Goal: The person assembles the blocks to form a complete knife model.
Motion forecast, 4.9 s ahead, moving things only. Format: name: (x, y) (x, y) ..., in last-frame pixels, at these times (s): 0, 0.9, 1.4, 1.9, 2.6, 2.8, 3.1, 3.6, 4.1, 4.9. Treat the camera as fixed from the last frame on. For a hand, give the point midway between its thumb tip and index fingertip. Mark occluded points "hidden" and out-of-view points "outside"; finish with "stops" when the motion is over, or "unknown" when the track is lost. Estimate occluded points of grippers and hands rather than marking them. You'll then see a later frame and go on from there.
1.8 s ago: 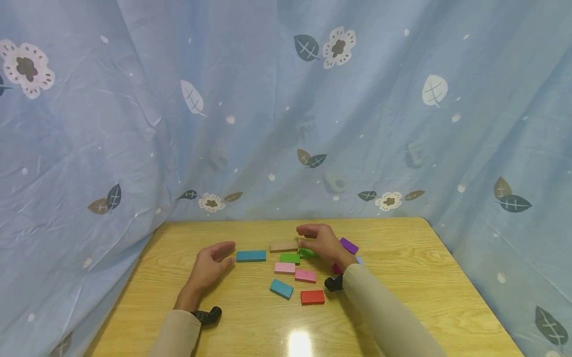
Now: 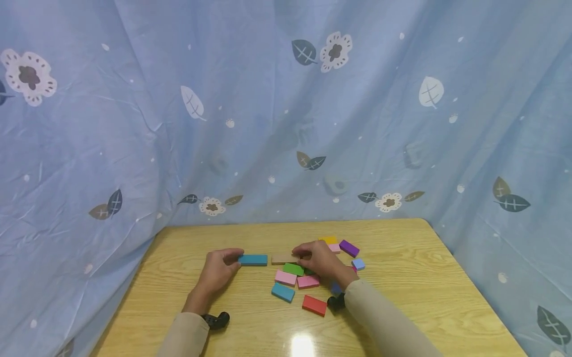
right hand: (295, 260) (293, 265) (293, 265) (293, 264) (317, 258) (325, 263) (323, 262) (328, 258) (325, 257) (318, 258)

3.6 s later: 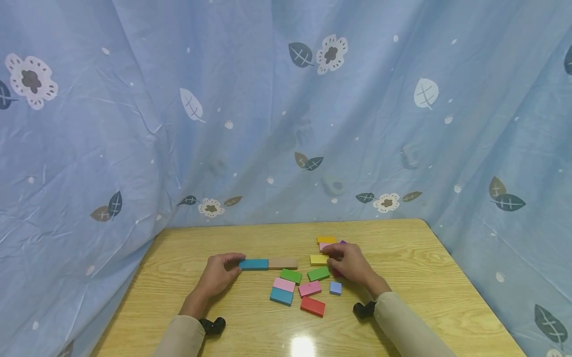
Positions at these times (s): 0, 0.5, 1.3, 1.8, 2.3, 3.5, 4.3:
yellow block: (319, 260) (318, 257) (311, 255) (307, 261) stops
right hand: (327, 259) (324, 257) (317, 258) (314, 264) (313, 266) (312, 266) (345, 249)

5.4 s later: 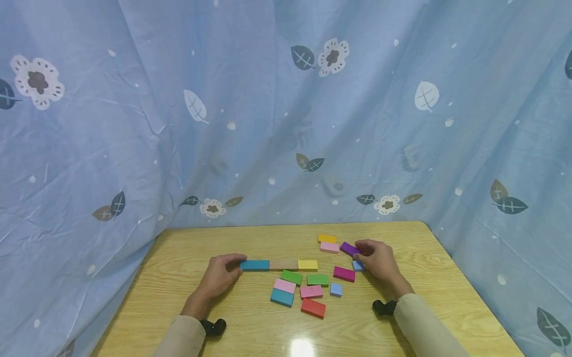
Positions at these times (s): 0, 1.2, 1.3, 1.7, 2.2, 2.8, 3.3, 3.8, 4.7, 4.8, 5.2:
purple block: (350, 250) (329, 260) (329, 260) stops
right hand: (357, 251) (335, 259) (335, 260) (336, 264) (334, 265) (332, 265) (333, 264) (358, 263) (352, 277) (353, 278) (362, 270)

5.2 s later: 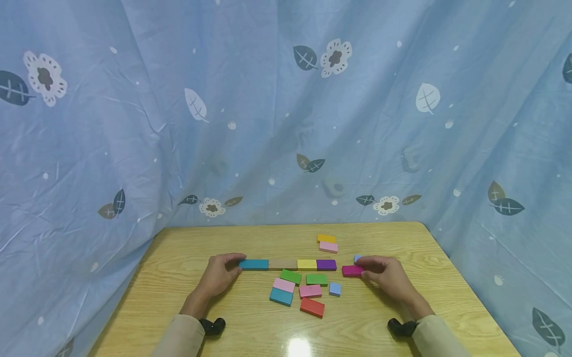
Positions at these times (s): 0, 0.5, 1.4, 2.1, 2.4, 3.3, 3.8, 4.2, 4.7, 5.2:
green block: (290, 277) (290, 277) (290, 277) (290, 277) (290, 277) (287, 276) (280, 287) stops
light pink block: (283, 286) (283, 286) (283, 286) (283, 286) (283, 286) (283, 285) (275, 298) stops
short blue block: (282, 297) (282, 297) (282, 297) (282, 297) (282, 297) (281, 297) (273, 311) stops
right hand: (361, 270) (356, 266) (353, 265) (352, 260) (335, 267) (292, 282) (285, 294) (323, 277) (323, 281) (320, 276)

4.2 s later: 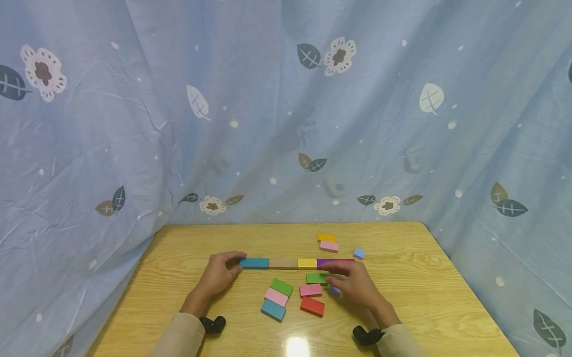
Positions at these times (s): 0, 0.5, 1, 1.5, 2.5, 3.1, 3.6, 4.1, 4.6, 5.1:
right hand: (324, 277) (323, 281) (321, 276) (317, 280) (313, 277) (313, 275) (313, 274) (317, 275) (321, 286) (320, 291)

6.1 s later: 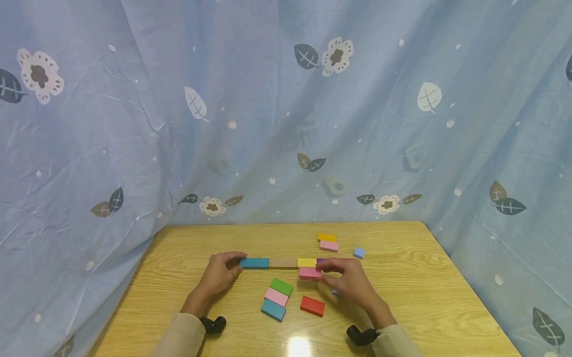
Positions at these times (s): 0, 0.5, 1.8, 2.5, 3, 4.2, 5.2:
bright pink block: (310, 274) (294, 269) (291, 274) stops
right hand: (319, 275) (303, 270) (297, 273) (293, 276) (294, 275) (289, 290) (297, 284)

